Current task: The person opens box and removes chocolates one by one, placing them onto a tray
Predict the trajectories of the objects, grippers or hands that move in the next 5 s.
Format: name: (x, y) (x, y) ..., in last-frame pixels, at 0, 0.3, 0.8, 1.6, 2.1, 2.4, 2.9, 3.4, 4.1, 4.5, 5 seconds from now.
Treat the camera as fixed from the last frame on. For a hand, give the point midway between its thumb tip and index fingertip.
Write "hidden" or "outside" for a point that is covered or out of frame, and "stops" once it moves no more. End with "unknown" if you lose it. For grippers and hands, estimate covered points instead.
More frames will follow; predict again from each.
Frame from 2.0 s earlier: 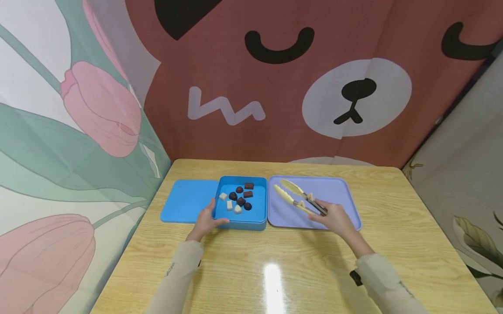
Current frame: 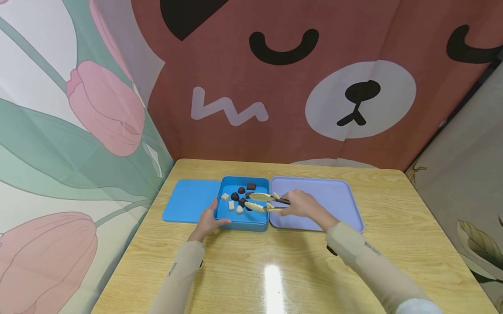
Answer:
cream tongs with dark handle: (268, 202) (267, 203) (266, 202) (264, 203) (264, 203) (264, 204) (264, 204) (264, 204) (267, 198) (273, 187) (284, 182)
round dark chocolate: (249, 208) (249, 208) (249, 208) (249, 208) (250, 205) (250, 205) (250, 204) (249, 203) (248, 194) (254, 181) (265, 174)
right hand: (281, 212) (280, 213) (279, 211) (276, 211) (276, 211) (276, 211) (276, 211) (277, 211) (282, 207) (289, 200) (299, 197)

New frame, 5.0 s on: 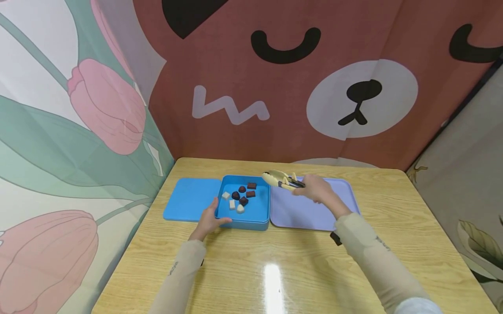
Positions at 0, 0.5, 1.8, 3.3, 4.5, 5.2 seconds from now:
cream tongs with dark handle: (285, 181) (293, 182) (297, 190) stops
round dark chocolate: (266, 174) (276, 174) (283, 183) stops
right hand: (300, 196) (307, 197) (308, 204) stops

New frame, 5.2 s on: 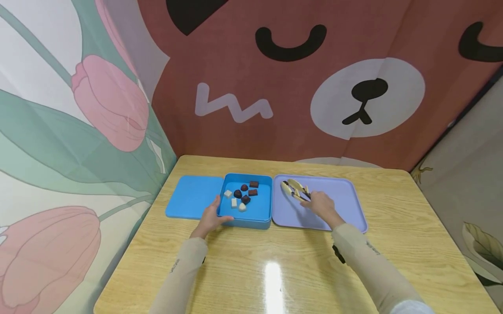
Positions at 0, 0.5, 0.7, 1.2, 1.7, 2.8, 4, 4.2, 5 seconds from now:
cream tongs with dark handle: (298, 191) (300, 191) (299, 191) (298, 189) (295, 189) (275, 200) (262, 210) (262, 210) (258, 210)
right hand: (308, 205) (311, 205) (310, 205) (309, 206) (307, 205) (290, 217) (278, 223) (276, 221) (272, 223)

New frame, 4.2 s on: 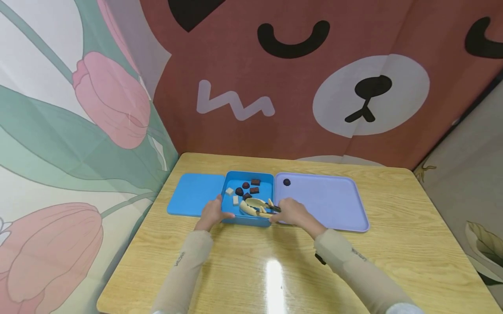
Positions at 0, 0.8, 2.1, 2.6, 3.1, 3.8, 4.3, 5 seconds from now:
cream tongs with dark handle: (263, 208) (260, 208) (262, 205) (268, 197) (279, 190) (298, 187) (309, 187) (316, 192)
rounded white chocolate: hidden (242, 205) (242, 199) (248, 188) (259, 179) (281, 175) (293, 175) (301, 180)
right hand: (278, 219) (273, 221) (277, 218) (285, 213) (294, 207) (311, 205) (320, 204) (328, 209)

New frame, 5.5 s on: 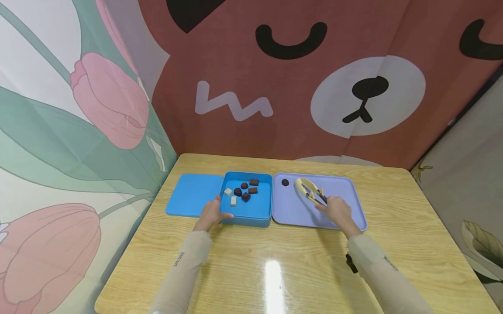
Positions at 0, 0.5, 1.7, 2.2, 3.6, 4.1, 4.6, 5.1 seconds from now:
cream tongs with dark handle: (313, 194) (312, 194) (313, 193) (314, 194) (295, 188) (283, 192) (272, 195) (266, 200)
right hand: (325, 209) (324, 209) (324, 210) (325, 209) (305, 204) (295, 209) (286, 212) (280, 216)

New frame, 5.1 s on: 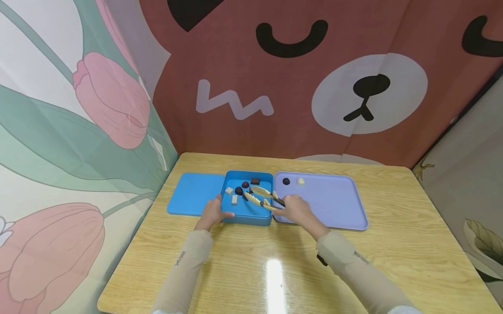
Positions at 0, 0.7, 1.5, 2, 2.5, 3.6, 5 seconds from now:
cream tongs with dark handle: (267, 199) (265, 201) (263, 202) (263, 202) (262, 202) (264, 199) (281, 193)
faceted brown chocolate: (247, 195) (247, 195) (247, 195) (247, 195) (247, 196) (249, 191) (264, 180)
right hand: (281, 215) (278, 215) (275, 215) (274, 215) (274, 216) (277, 215) (292, 210)

